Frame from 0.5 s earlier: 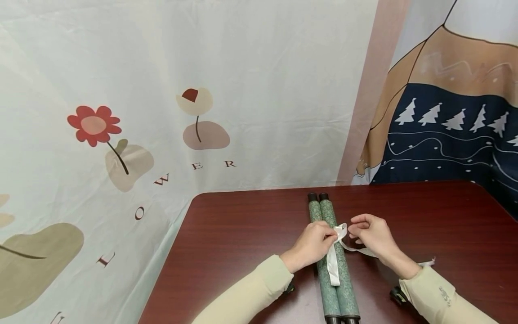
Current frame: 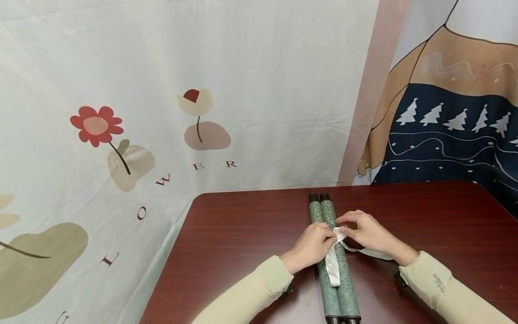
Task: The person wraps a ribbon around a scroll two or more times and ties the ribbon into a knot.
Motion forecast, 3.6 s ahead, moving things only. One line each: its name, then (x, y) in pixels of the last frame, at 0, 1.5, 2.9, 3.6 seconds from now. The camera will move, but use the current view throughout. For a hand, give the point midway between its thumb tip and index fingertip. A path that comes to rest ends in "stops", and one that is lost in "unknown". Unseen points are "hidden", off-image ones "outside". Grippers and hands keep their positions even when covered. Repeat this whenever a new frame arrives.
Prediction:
left hand: (331, 240) (325, 283) (287, 258) unknown
right hand: (332, 226) (335, 226) (369, 220) unknown

